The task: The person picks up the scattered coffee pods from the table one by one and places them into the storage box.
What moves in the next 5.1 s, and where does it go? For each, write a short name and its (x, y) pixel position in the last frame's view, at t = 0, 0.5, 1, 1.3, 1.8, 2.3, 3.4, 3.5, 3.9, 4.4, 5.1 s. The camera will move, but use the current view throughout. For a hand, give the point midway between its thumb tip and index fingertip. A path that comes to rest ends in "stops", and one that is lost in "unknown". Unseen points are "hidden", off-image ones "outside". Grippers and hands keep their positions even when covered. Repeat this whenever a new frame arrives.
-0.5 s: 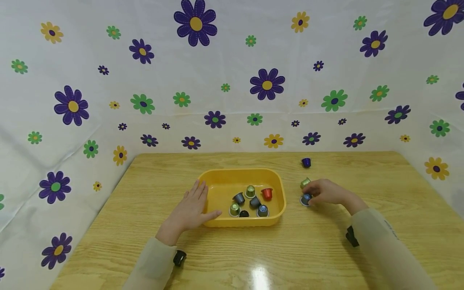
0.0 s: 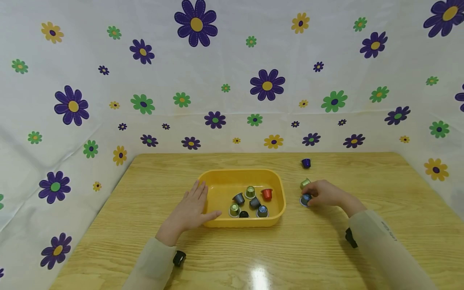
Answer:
light blue coffee pod: (306, 199) (304, 198) (303, 190) (300, 189) (292, 186) (271, 189) (231, 196) (229, 197) (224, 200) (222, 202) (223, 212)
right hand: (292, 196) (292, 193) (290, 188) (287, 186) (280, 184) (260, 186) (223, 193) (220, 194) (216, 197) stops

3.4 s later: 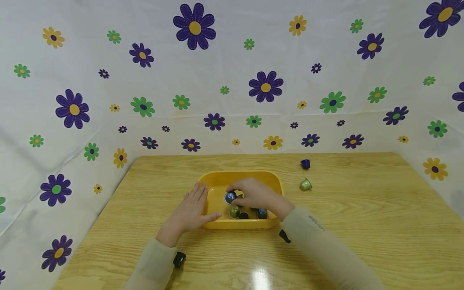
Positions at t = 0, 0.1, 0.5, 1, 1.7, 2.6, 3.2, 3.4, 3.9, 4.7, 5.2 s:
light blue coffee pod: (231, 197) (228, 198) (223, 201) (222, 203) (223, 214) stops
right hand: (222, 194) (220, 195) (215, 198) (214, 201) (214, 200) (228, 191) (246, 187) (253, 184) (275, 178) (288, 175) (290, 178)

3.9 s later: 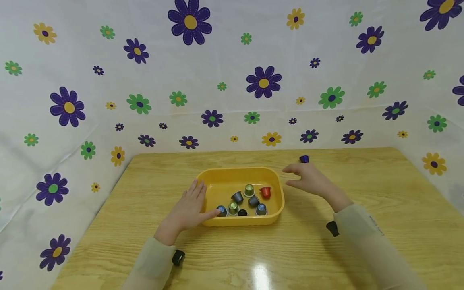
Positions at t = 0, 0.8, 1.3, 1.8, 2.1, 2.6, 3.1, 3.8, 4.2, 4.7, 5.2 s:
light green coffee pod: (304, 181) (304, 181) (304, 181) (304, 181) (304, 182) (306, 184) (307, 183) (296, 173) (285, 174) (262, 178) (240, 181)
right hand: (273, 175) (286, 172) (289, 175) (289, 177) (291, 179) (293, 182) (293, 181) (283, 174) (272, 174) (251, 177) (231, 180)

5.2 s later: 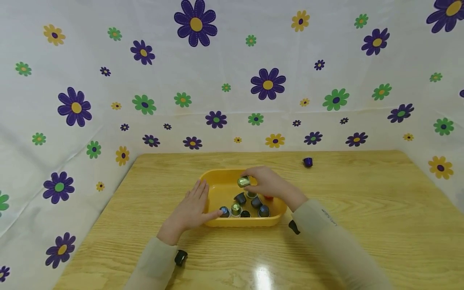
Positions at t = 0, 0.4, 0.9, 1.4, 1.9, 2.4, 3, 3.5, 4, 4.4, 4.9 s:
light green coffee pod: (244, 182) (233, 184) (227, 186) (223, 188) stops
right hand: (234, 181) (224, 183) (219, 185) (216, 185) (215, 186) (220, 186) (234, 180) (248, 176) (261, 175) (273, 173) (278, 171)

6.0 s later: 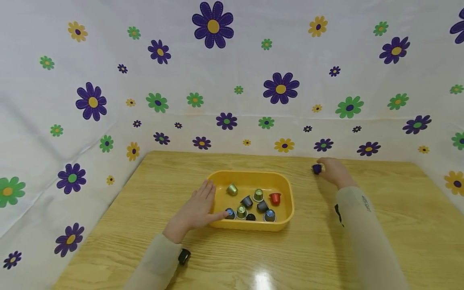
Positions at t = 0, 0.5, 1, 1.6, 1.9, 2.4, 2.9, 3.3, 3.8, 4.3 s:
dark indigo coffee pod: (317, 168) (317, 169) (316, 170) (316, 172) (311, 169) (299, 171) (289, 175) (267, 180) (239, 186) (232, 191)
right hand: (306, 166) (304, 167) (302, 170) (301, 172) (296, 170) (285, 172) (276, 176) (255, 180) (230, 186) (224, 190)

